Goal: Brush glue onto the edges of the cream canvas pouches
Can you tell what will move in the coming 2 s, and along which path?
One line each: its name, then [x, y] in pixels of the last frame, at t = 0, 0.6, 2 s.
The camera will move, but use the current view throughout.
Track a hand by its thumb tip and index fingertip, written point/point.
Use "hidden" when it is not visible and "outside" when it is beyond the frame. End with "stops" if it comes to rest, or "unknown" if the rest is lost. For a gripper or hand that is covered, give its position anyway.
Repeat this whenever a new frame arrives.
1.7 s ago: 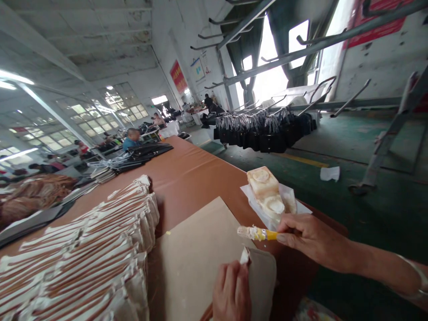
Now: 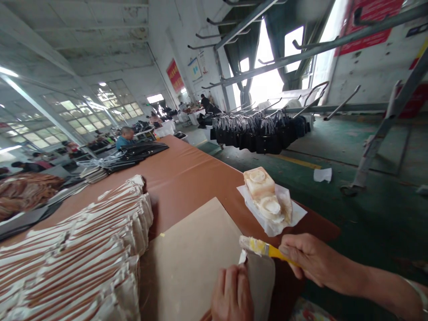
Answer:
yellow-handled glue brush: [264, 249] [256, 256] [275, 264]
cream canvas pouch with brown trim: [241, 266] [248, 272] [251, 275]
left hand: [240, 273]/[243, 270] [249, 281]/[252, 272] [252, 288]/[255, 284]
right hand: [280, 251]/[295, 270] [266, 255]/[286, 273] [284, 253]/[303, 261]

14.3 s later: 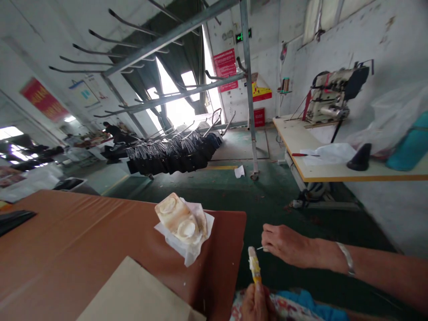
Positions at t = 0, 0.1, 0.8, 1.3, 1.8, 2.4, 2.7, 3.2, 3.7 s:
yellow-handled glue brush: [255, 270] [256, 269] [258, 269] [264, 272] stops
left hand: [254, 281]/[268, 300] [255, 278]/[267, 299] [265, 279]/[270, 297] [265, 282]/[273, 303] [264, 282]/[273, 306] [263, 281]/[271, 305] [265, 283]/[273, 306] [265, 283]/[275, 306] [261, 282]/[277, 305]
right hand: [265, 246]/[267, 252] [264, 247]/[268, 253] [263, 243]/[269, 248] [267, 247]/[271, 251] [269, 240]/[271, 244] [269, 239]/[274, 245] [266, 240]/[270, 244] [268, 237]/[272, 241] [268, 243]/[273, 248]

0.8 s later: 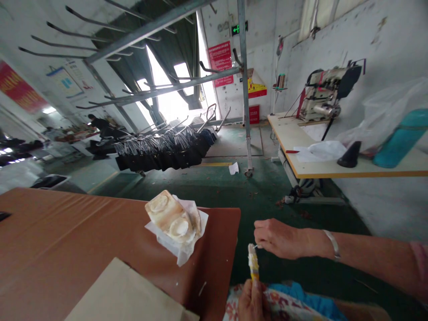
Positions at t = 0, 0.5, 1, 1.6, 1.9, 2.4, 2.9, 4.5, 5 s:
yellow-handled glue brush: [254, 267] [259, 270] [260, 272] [258, 272] [259, 272] [261, 274] [260, 273] [266, 274] [266, 275]
left hand: [261, 278]/[266, 296] [261, 281]/[268, 301] [260, 281]/[269, 305] [258, 280]/[267, 303] [260, 282]/[269, 305] [261, 282]/[271, 305] [257, 282]/[272, 304] [269, 285]/[270, 306] unknown
right hand: [259, 241]/[265, 247] [263, 246]/[267, 249] [265, 238]/[267, 242] [265, 237]/[270, 243] [262, 238]/[266, 242] [264, 235]/[268, 239] [264, 242]/[269, 246] [271, 249]/[274, 251] [270, 240]/[272, 242]

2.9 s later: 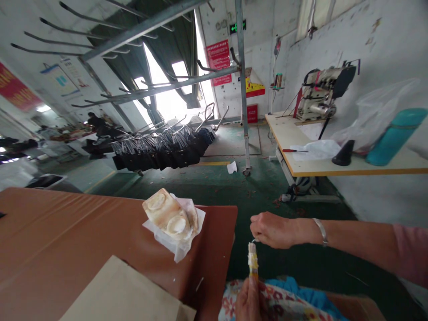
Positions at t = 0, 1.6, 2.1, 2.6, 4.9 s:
yellow-handled glue brush: [253, 267] [259, 268] [259, 268] [259, 268] [263, 273]
left hand: [250, 275]/[264, 296] [262, 277]/[263, 297] unknown
right hand: [258, 237]/[262, 241] [264, 244]/[267, 245] [264, 235]/[265, 237] [264, 233]/[266, 236] [271, 248]/[270, 249]

